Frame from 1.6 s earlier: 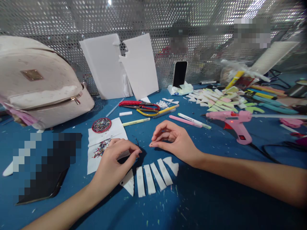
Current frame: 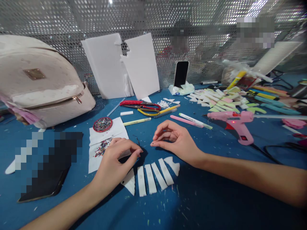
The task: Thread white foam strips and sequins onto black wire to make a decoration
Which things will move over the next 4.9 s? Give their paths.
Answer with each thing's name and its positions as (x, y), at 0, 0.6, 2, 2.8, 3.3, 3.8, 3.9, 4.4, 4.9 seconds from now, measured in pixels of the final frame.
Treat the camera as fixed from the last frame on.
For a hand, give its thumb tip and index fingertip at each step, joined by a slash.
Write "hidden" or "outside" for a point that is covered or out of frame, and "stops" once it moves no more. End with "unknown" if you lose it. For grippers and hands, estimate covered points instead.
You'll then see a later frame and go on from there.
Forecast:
thin black wire: (139, 143) (139, 143) (139, 143) (139, 143) (139, 143) (139, 143) (139, 143) (140, 145) (147, 155)
left hand: (139, 148)/(141, 155) (140, 149)/(142, 155) (139, 149)/(141, 155) (139, 149)/(141, 155) (139, 149)/(142, 155) (140, 149)/(142, 156) (140, 149)/(142, 156) (141, 151)/(144, 159) (145, 155)/(148, 161)
right hand: (152, 146)/(158, 135) (152, 146)/(158, 135) (153, 146)/(158, 135) (152, 146)/(158, 135) (153, 146)/(158, 136) (152, 147)/(158, 137) (152, 146)/(157, 137) (152, 147)/(156, 142) (152, 154)/(151, 149)

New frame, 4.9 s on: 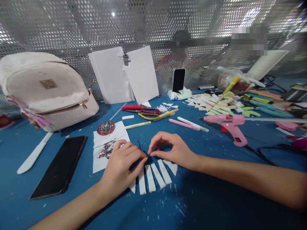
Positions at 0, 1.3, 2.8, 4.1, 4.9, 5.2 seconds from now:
right hand: (151, 154)/(151, 150) (150, 162)/(153, 154) (144, 135)/(143, 131) (151, 153)/(156, 144) (154, 158)/(158, 150) (154, 158)/(157, 148)

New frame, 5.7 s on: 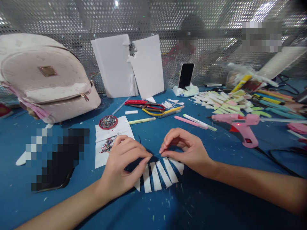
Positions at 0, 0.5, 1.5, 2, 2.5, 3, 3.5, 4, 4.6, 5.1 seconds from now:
thin black wire: (155, 155) (154, 155) (154, 155) (154, 155) (156, 159) (154, 158) (155, 160) (156, 158) (156, 161) (157, 164)
left hand: (147, 155)/(154, 158) (147, 154)/(153, 158) (147, 154)/(153, 159) (147, 154)/(152, 160) (151, 159)/(155, 164) (147, 157)/(150, 163) (151, 160)/(153, 165) (149, 157)/(151, 163) (155, 158)/(153, 163) (159, 164)/(160, 166)
right hand: (162, 156)/(167, 146) (163, 156)/(168, 146) (162, 156)/(167, 146) (162, 156)/(167, 147) (162, 159)/(164, 154) (161, 159)/(163, 156) (161, 162)/(160, 159) (161, 158)/(160, 156) (161, 162)/(159, 160) (160, 167)/(161, 161)

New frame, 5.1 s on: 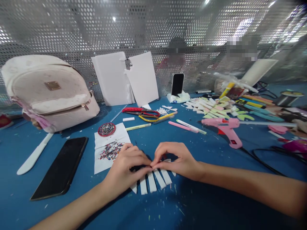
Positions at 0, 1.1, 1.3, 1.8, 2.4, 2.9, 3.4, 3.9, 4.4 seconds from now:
thin black wire: (151, 166) (135, 146) (134, 146) (134, 146) (138, 147) (141, 156) (138, 156) (147, 173) (146, 179)
left hand: (153, 167)/(154, 169) (137, 147)/(140, 156) (136, 147)/(139, 158) (135, 146)/(139, 148) (137, 148)/(139, 152) (142, 156)/(144, 159) (141, 156)/(142, 161) (145, 170)/(148, 177) (144, 174)/(146, 184)
right hand: (153, 168)/(154, 163) (134, 144)/(136, 144) (133, 145)/(136, 145) (135, 145)/(136, 145) (137, 146)/(139, 146) (141, 156)/(140, 154) (138, 158)/(137, 147) (107, 148)/(97, 153) (113, 146)/(106, 149)

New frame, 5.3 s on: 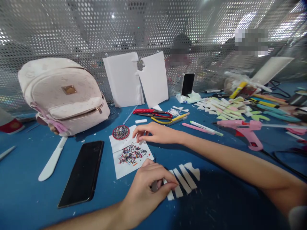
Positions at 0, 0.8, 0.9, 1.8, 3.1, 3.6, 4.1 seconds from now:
thin black wire: (178, 184) (178, 183) (178, 183) (177, 185) (177, 186) (177, 182) (167, 165)
left hand: (177, 181)/(179, 189) (176, 180)/(177, 185) (175, 179)/(178, 185) (174, 182)/(178, 188) (175, 183)/(177, 190) (172, 179)/(176, 186) (163, 164)/(166, 168)
right hand: (140, 139)/(134, 139) (137, 144)/(131, 145) (137, 145)/(131, 146) (137, 147)/(128, 146) (131, 148)/(125, 151) (137, 138)/(131, 143) (164, 145)/(160, 139)

